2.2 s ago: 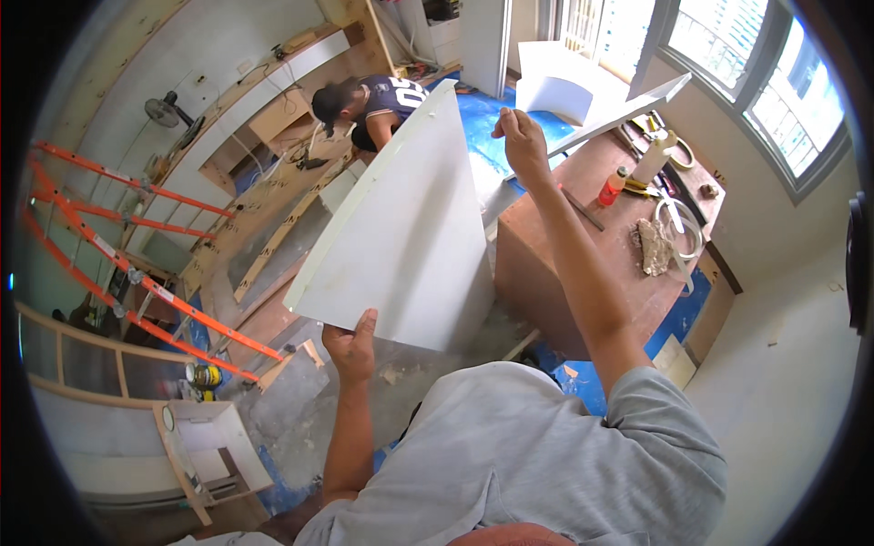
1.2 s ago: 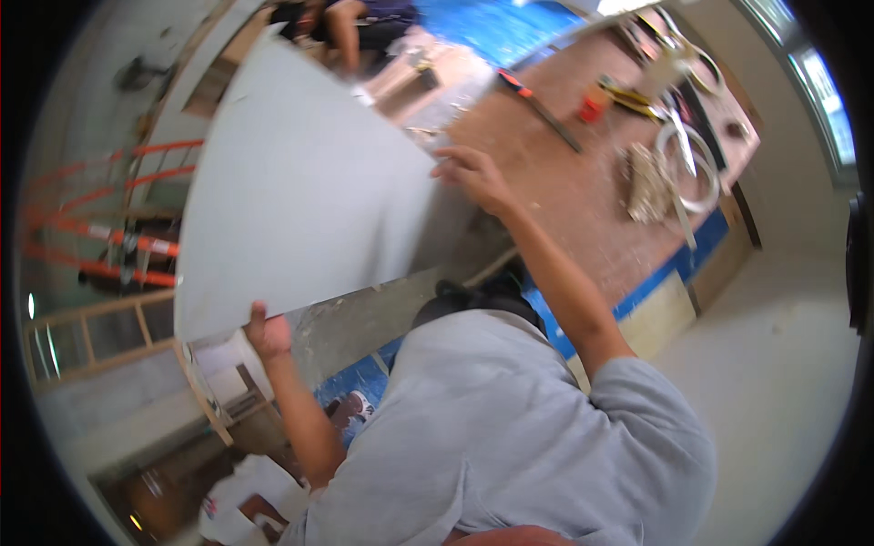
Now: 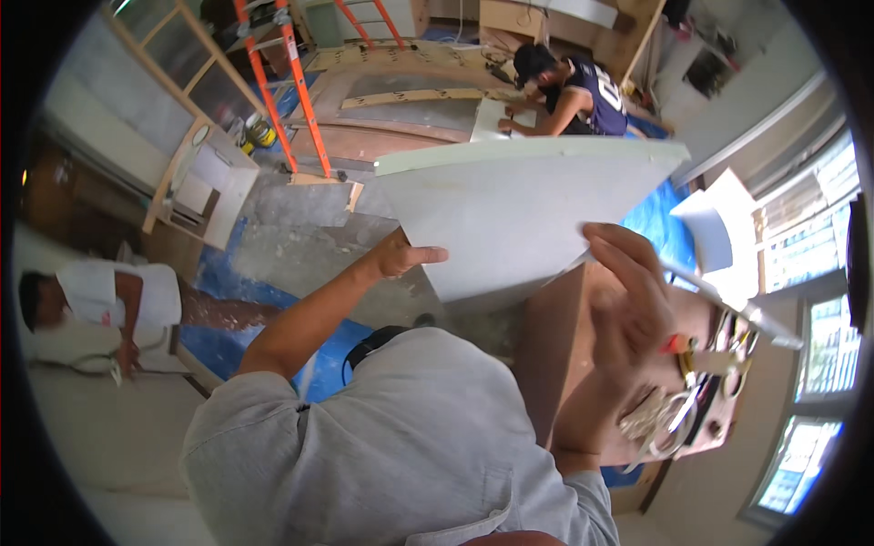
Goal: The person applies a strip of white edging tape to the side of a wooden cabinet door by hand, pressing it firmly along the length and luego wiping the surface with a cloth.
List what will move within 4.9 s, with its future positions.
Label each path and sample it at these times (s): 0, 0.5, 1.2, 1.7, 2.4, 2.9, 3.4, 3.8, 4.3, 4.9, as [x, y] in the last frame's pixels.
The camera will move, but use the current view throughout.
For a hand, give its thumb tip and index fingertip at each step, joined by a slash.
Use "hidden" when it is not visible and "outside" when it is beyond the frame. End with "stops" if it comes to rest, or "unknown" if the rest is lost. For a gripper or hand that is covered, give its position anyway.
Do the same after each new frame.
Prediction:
white cabinet door panel: [512, 218] [462, 230] [460, 232] [552, 213] [497, 223] [533, 209] [501, 201] [496, 197] [477, 189] [521, 209]
crumpled beige cloth: [645, 414] [645, 414] [645, 414] [645, 414] [645, 414] [645, 388] [678, 426] [670, 423] [683, 451] [675, 433]
left hand: [447, 256]/[456, 231] [447, 251]/[456, 234] [447, 264]/[466, 233] [357, 158]/[385, 134] [378, 160]/[381, 133] [424, 153]/[413, 130] [385, 91]/[377, 73] [380, 91]/[374, 73] [359, 101]/[357, 90] [435, 126]/[424, 99]
right hand: [570, 281]/[589, 236] [386, 188]/[373, 169] [415, 199]/[411, 147] [377, 188]/[425, 150] [506, 189]/[521, 179] [629, 400]/[643, 406] [694, 439]/[696, 434] [682, 430]/[685, 421] [689, 450]/[689, 450] [658, 318]/[664, 305]

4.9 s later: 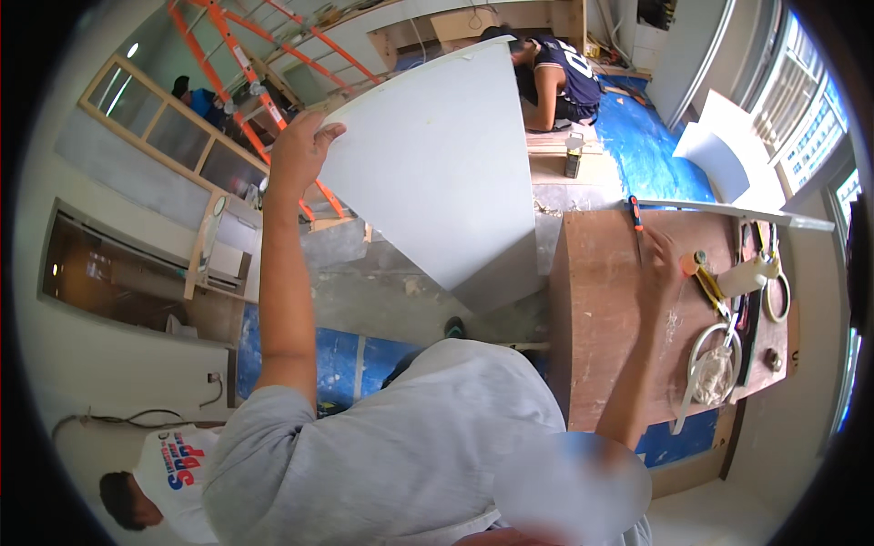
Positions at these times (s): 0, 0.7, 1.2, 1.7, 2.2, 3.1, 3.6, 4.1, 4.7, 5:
white cabinet door panel: [444, 171] [416, 179] [427, 174] [428, 180] [432, 181] [426, 188] [432, 192] [417, 190] [417, 191] [450, 209]
left hand: [344, 127]/[334, 112] [336, 121]/[332, 114] [398, 93]/[385, 81] [382, 99]/[380, 85] [343, 84]/[351, 92] [341, 115]/[340, 104] [345, 109]/[345, 103] [337, 124]/[343, 120] [347, 138]/[356, 121] [362, 165]/[367, 131]
right hand: [648, 246]/[649, 229] [385, 87]/[397, 73] [424, 77]/[391, 41] [423, 84]/[393, 54] [418, 93]/[399, 66] [401, 92]/[397, 82] [393, 98]/[396, 85] [408, 87]/[409, 79] [386, 113]/[391, 102] [439, 136]/[423, 114]

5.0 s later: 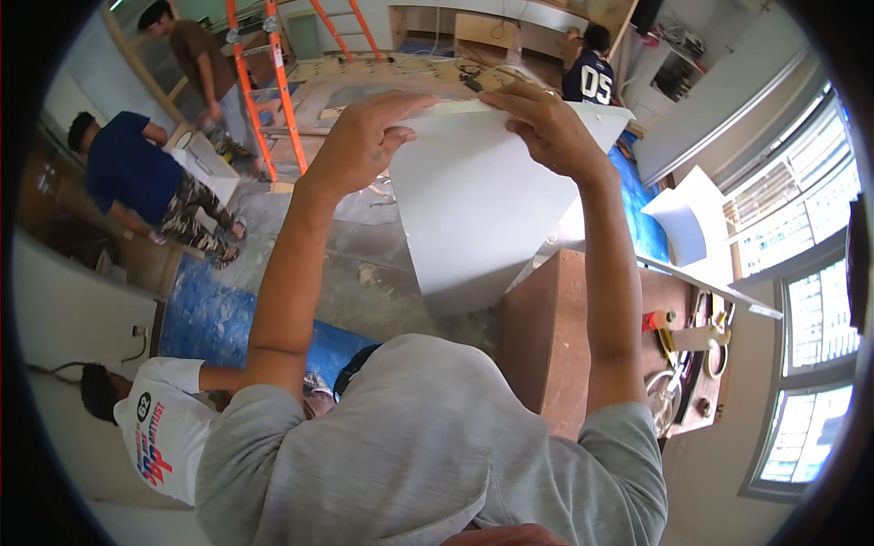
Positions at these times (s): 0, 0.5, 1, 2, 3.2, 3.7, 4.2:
white cabinet door panel: [485, 198] [486, 224] [483, 205] [502, 192] [515, 193] [525, 198] [526, 191]
left hand: [407, 127]/[429, 94] [450, 149]/[445, 134] [457, 134]/[439, 122] [454, 136]/[462, 118] [440, 131]/[446, 118] stops
right hand: [496, 125]/[487, 99] [499, 142]/[493, 123] [497, 138]/[494, 115] [573, 104]/[566, 93] [612, 118]/[620, 112] [623, 121]/[610, 122] [639, 130]/[618, 120]

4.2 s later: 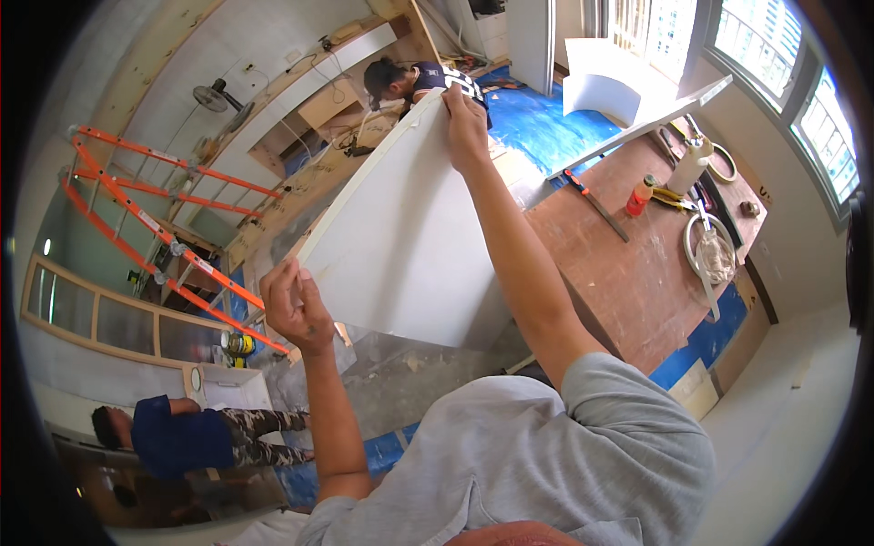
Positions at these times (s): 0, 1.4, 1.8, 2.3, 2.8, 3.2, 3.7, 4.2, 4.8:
white cabinet door panel: [407, 239] [403, 243] [400, 242] [401, 236] [399, 240] [402, 242] [382, 248] [383, 260] [391, 252]
crumpled beige cloth: [714, 257] [714, 257] [714, 257] [714, 257] [714, 257] [714, 257] [709, 247] [740, 223] [706, 329]
left hand: [300, 273]/[294, 260] [317, 218]/[308, 212] [299, 228]/[297, 225] [291, 224]/[291, 226] [280, 240]/[273, 216] [269, 226]/[262, 206] [245, 237]/[239, 217] [246, 238]/[239, 220] [255, 228]/[245, 212]
right hand: [454, 84]/[433, 94] [404, 102]/[422, 105] [391, 110]/[418, 104] [384, 122]/[398, 118] [471, 210]/[489, 190] [644, 333]/[667, 325] [695, 247]/[707, 247] [744, 229]/[747, 226] [699, 331]/[708, 329]

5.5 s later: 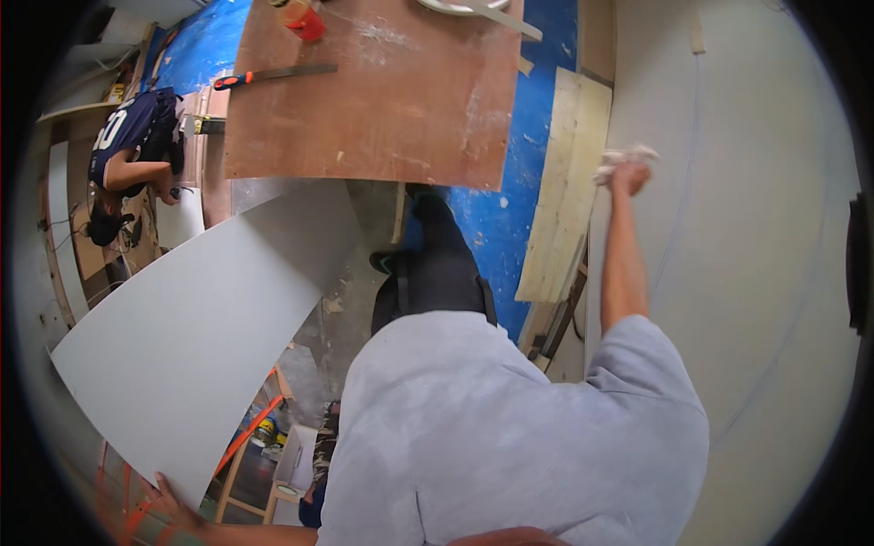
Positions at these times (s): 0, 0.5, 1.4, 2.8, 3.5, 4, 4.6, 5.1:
white cabinet door panel: [198, 334] [194, 342] [199, 343] [200, 355] [194, 349] [190, 345] [182, 347] [157, 373]
crumpled beige cloth: [623, 164] [342, 145] [293, 37] [311, 39] [433, 45] [431, 77] [352, 171] [287, 96]
small bottle with red label: [300, 19] [300, 19] [300, 19] outside outside stops
left hand: [152, 476]/[139, 465] [161, 482]/[148, 473] [178, 494]/[164, 489] [187, 497]/[172, 490] [181, 496]/[168, 487] [168, 482]/[153, 473] [171, 482]/[158, 475] [173, 473]/[155, 461]
right hand: [625, 156]/[621, 159] [352, 157]/[342, 148] [308, 31]/[304, 18] outside [411, 66]/[396, 48] [391, 82]/[390, 64] [361, 207]/[344, 209] [257, 116]/[242, 105]

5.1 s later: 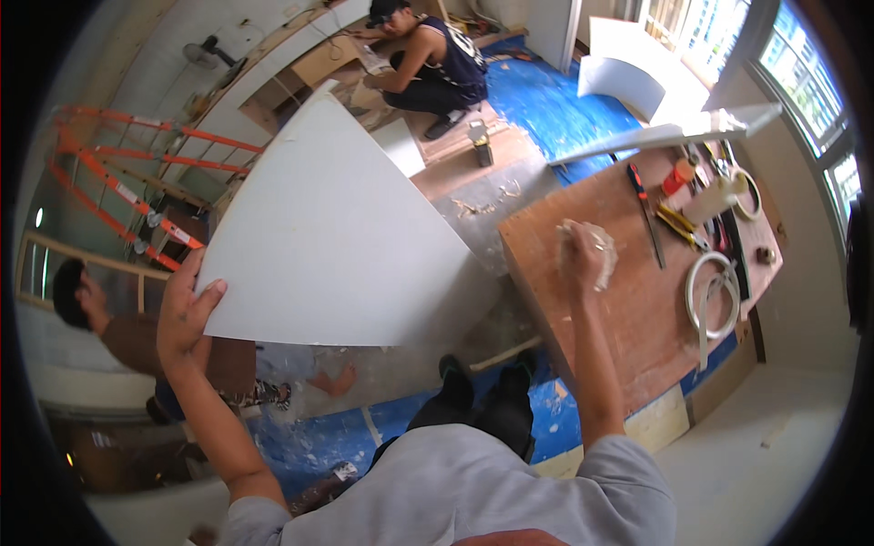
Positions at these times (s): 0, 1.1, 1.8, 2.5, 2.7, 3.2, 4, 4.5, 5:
white cabinet door panel: [335, 246] [272, 268] [306, 251] [323, 258] [334, 257] [326, 262] [318, 255] [328, 244] [318, 264]
crumpled beige cloth: [590, 254] [656, 350] [613, 414] [604, 305] [579, 304] [644, 403] [596, 282] [607, 249] [537, 285]
left hand: [223, 286]/[221, 253] [249, 293]/[224, 240] [231, 283]/[217, 240] [230, 279]/[217, 241] [220, 259]/[216, 249] [221, 265]/[216, 256] [222, 279]/[220, 267] [220, 282]/[214, 264] [227, 283]/[225, 265]
right hand: [568, 239]/[572, 222] [643, 341]/[657, 329] [597, 427]/[605, 415] [585, 303]/[593, 288] [557, 311]/[562, 292] [629, 412]/[636, 401] [589, 295]/[604, 270] [603, 258]/[611, 235] [545, 300]/[535, 286]

